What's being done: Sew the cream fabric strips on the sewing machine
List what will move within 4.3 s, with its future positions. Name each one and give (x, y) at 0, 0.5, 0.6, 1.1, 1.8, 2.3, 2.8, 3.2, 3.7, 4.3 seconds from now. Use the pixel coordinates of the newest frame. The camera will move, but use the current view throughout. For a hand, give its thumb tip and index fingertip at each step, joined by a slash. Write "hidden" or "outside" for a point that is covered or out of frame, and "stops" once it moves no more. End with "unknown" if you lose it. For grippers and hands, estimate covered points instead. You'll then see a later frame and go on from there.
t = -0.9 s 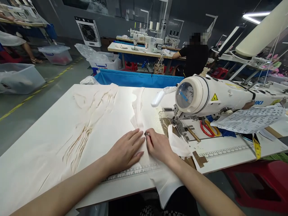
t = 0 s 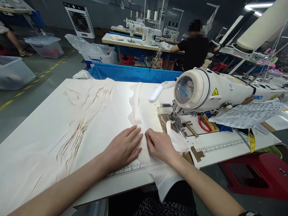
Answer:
cream fabric piece: (144, 135) (145, 136) (145, 136) (146, 137) (146, 131) (146, 133) (146, 135) (147, 135) (148, 138) (141, 128)
small dark metal tool: (146, 134) (148, 136) (147, 136) (154, 144) (149, 136) (149, 137) (152, 141) (150, 139) (158, 147) (147, 133)
left hand: (140, 147)/(143, 135) (140, 149)/(145, 139) (140, 149)/(145, 140) (140, 149)/(146, 140) (139, 149)/(146, 140) (140, 150)/(146, 141) (142, 150)/(149, 141) (142, 152)/(148, 143) (142, 151)/(147, 141) (141, 148)/(146, 137)
right hand: (149, 137)/(147, 138) (150, 138)/(148, 136) (150, 138)/(148, 137) (156, 147)/(154, 148) (152, 138)/(149, 137) (152, 141)/(150, 142) (155, 144)/(154, 146) (153, 141)/(151, 140) (161, 148)/(160, 150) (150, 134)/(148, 135)

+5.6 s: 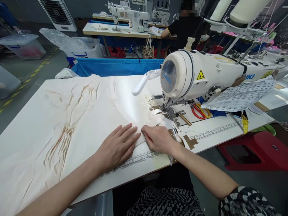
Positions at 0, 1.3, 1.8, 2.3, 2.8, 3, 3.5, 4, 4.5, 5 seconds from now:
cream fabric piece: (136, 126) (133, 123) (119, 122) (113, 120) (110, 116) (109, 115) (107, 113) (108, 114) stops
small dark metal tool: (142, 131) (147, 132) (133, 113) (135, 117) (118, 113) (116, 114) (113, 108) (114, 113) (120, 116) (118, 115)
left hand: (133, 145)/(141, 135) (132, 142)/(139, 133) (112, 129)/(114, 120) (112, 125)/(114, 117) (114, 128)/(116, 119) (114, 128)/(115, 117) (115, 130)/(116, 118) (114, 129)/(115, 118) (115, 128)/(115, 118) (114, 129)/(118, 119)
right hand: (146, 134)/(145, 135) (150, 131)/(149, 134) (135, 113)/(137, 117) (138, 117)/(138, 122) (121, 113)/(118, 113) (119, 114)/(116, 114) (117, 109)/(114, 108) (117, 113)/(114, 113) (122, 116)/(120, 117) (121, 116)/(118, 114)

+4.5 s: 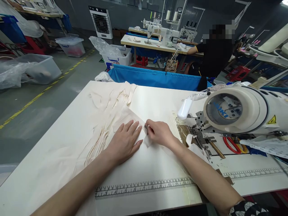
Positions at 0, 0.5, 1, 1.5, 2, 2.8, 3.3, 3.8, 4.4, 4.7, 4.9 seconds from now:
cream fabric piece: (137, 123) (137, 123) (137, 125) (141, 125) (141, 125) (142, 125) (144, 126) (146, 128) (147, 131) stops
small dark metal tool: (146, 127) (145, 126) (146, 127) (149, 130) (149, 130) (149, 129) (154, 132) (152, 132) (159, 139) (157, 137) (156, 136)
left hand: (141, 139)/(141, 127) (141, 140)/(143, 130) (141, 139)/(143, 129) (146, 144)/(148, 133) (146, 145)/(148, 134) (146, 146)/(147, 134) (146, 145)/(148, 135) (148, 147)/(150, 136) (147, 146)/(149, 136) (148, 146)/(150, 137) (149, 148)/(152, 139)
right hand: (149, 128)/(146, 128) (147, 127)/(144, 125) (149, 130)/(147, 130) (152, 131)/(150, 131) (151, 133)/(149, 132) (151, 131)/(149, 131) (156, 132)/(153, 133) (154, 134)/(151, 133) (162, 139)/(159, 140) (160, 139)/(159, 140) (160, 137)/(157, 136)

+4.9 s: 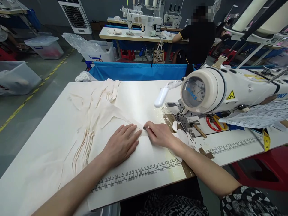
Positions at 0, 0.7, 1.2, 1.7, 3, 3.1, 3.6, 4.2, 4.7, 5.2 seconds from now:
cream fabric piece: (134, 125) (135, 124) (135, 125) (134, 124) (138, 126) (138, 127) (139, 128) (142, 128) (144, 128) (146, 129)
small dark metal tool: (144, 128) (144, 128) (143, 128) (139, 127) (143, 126) (143, 127) (146, 129) (148, 127) (146, 127) (152, 129)
left hand: (137, 140)/(140, 131) (137, 140)/(141, 131) (135, 139)/(139, 130) (136, 140)/(141, 131) (138, 140)/(142, 131) (138, 140)/(142, 131) (137, 139)/(141, 130) (136, 141)/(145, 131) (140, 143)/(146, 131) (144, 141)/(146, 131)
right hand: (148, 128)/(146, 128) (148, 131)/(146, 132) (146, 131)/(145, 131) (142, 127)/(140, 128) (146, 127)/(144, 127) (146, 127)/(143, 127) (150, 130)/(149, 132) (150, 128)/(148, 126) (147, 132)/(147, 128) (153, 131)/(153, 128)

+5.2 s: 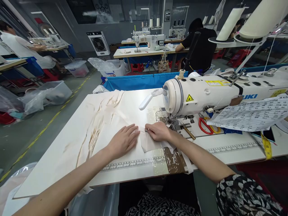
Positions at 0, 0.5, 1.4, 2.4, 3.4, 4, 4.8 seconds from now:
cream fabric piece: (140, 130) (141, 128) (143, 125) (142, 124) (142, 122) (143, 122) (146, 121)
small dark metal tool: (146, 130) (145, 129) (149, 128) (152, 129) (149, 125) (155, 126) (154, 125)
left hand: (137, 139)/(141, 132) (142, 143)/(145, 134) (144, 137)/(147, 130) (144, 139)/(149, 131) (149, 137)/(149, 128) (149, 136)/(150, 128) (153, 137)/(155, 128)
right hand: (147, 132)/(148, 130) (145, 131)/(145, 129) (148, 131)/(149, 129) (155, 129)/(154, 131) (151, 124)/(149, 125) (157, 126)/(156, 129) (156, 125)/(154, 126)

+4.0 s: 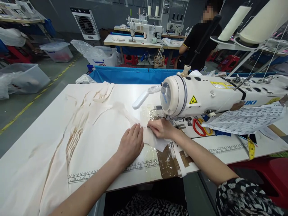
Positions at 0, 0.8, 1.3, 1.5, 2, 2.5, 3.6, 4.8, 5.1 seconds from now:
cream fabric piece: (135, 121) (139, 121) (139, 122) (139, 121) (138, 121) (139, 121) (140, 133) (141, 125) (141, 125)
left hand: (141, 137)/(143, 128) (145, 138)/(148, 128) (145, 138)/(148, 129) (145, 138)/(148, 129) (146, 139)/(148, 128) (146, 138)/(148, 129) (130, 128)/(133, 129) (141, 128)/(138, 121) (141, 127)/(138, 120)
right hand: (151, 127)/(149, 129) (149, 125)/(147, 126) (156, 128)/(154, 131) (155, 125)/(152, 125) (149, 125)/(147, 126) (151, 126)/(149, 128) (148, 129)/(146, 127) (143, 127)/(145, 129) (147, 128)/(144, 129)

